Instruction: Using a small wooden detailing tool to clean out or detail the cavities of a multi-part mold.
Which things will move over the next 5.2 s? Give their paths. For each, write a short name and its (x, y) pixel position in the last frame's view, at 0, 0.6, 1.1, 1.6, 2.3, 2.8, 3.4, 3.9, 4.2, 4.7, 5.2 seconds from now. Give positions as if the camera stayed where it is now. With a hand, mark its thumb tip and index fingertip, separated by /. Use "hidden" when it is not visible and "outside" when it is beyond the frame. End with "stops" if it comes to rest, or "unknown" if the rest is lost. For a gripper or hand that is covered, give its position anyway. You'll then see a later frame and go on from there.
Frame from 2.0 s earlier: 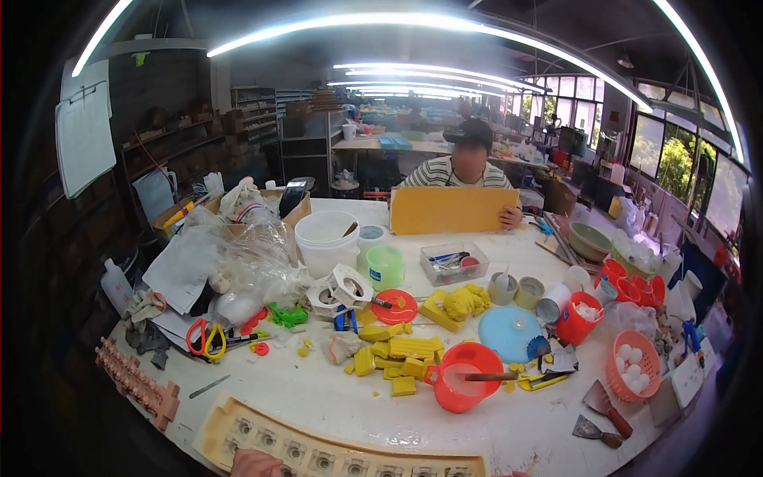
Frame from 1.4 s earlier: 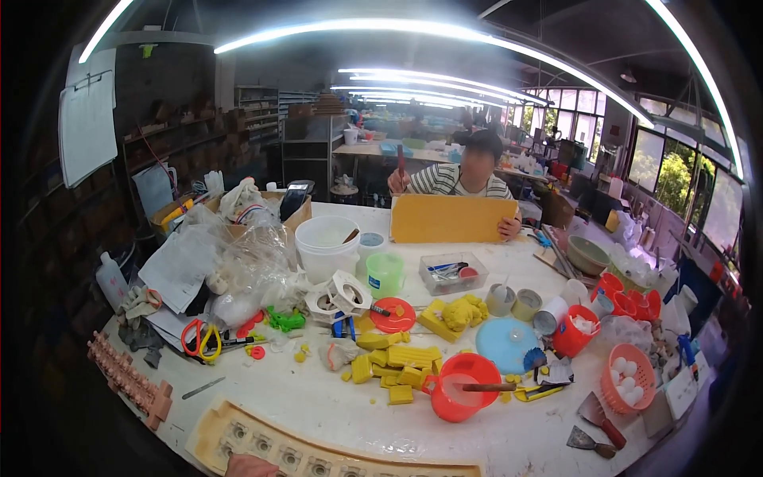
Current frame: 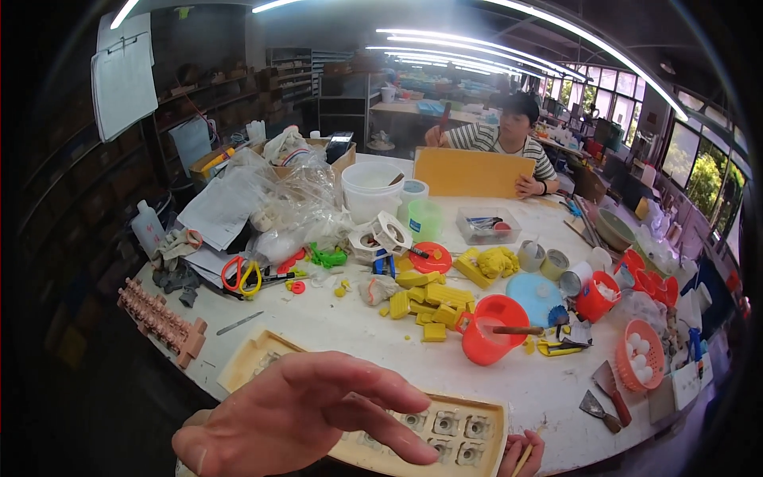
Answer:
wooden detailing tool: (522, 460) (524, 456) (525, 453) (523, 457) (520, 455) (540, 456) (532, 451) (523, 455) (524, 449) stops
right hand: (520, 443)/(527, 432) (522, 443)/(530, 433) (519, 442)/(526, 432) (520, 445)/(526, 435) (514, 449)/(518, 440) (542, 441)/(537, 435) (531, 438)/(528, 433) (528, 434)/(524, 428) stops

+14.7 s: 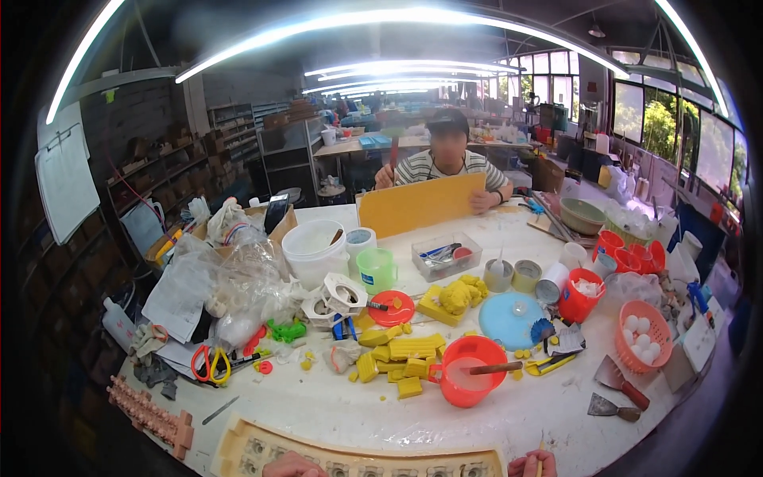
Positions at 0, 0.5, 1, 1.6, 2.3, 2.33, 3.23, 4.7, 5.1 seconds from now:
wooden detailing tool: (539, 466) (537, 468) (537, 468) (536, 471) (561, 459) (562, 453) (490, 460) (485, 466) (486, 465)
cream multi-cavity mold: (356, 469) (356, 469) (356, 469) (356, 469) (356, 469) (356, 469) outside outside outside
left hand: (315, 468)/(320, 472) (315, 470)/(321, 472) (312, 470)/(318, 474) (313, 476)/outside outside outside outside outside outside
right hand: (533, 454)/(526, 453) (532, 456)/(525, 454) (530, 457)/(523, 456) (532, 456)/(524, 455) (552, 447)/(545, 431) (554, 445)/(548, 425) (471, 471)/(482, 437) (476, 473)/(478, 448) (478, 472)/(483, 447)

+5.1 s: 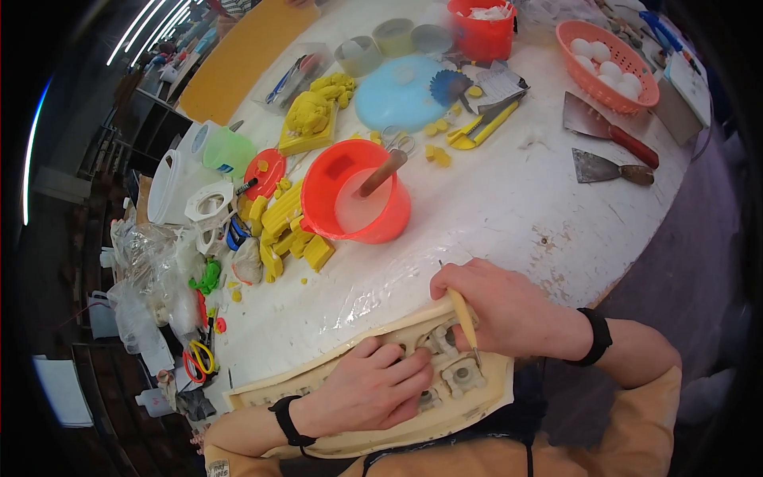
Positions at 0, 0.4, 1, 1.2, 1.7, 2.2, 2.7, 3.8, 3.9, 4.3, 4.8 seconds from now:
wooden detailing tool: (463, 316) (459, 311) (467, 304) (471, 299) (465, 299) (557, 338) (497, 421) (457, 408) (454, 404) (482, 402) (525, 408)
right hand: (458, 328)/(445, 293) (458, 328)/(441, 292) (464, 333)/(446, 290) (462, 331)/(445, 289) (458, 333)/(442, 290) (489, 328)/(481, 287) (460, 398)/(462, 383) (438, 377)/(442, 371) (437, 376)/(441, 370) (446, 377)/(454, 376) (467, 386)/(479, 382)

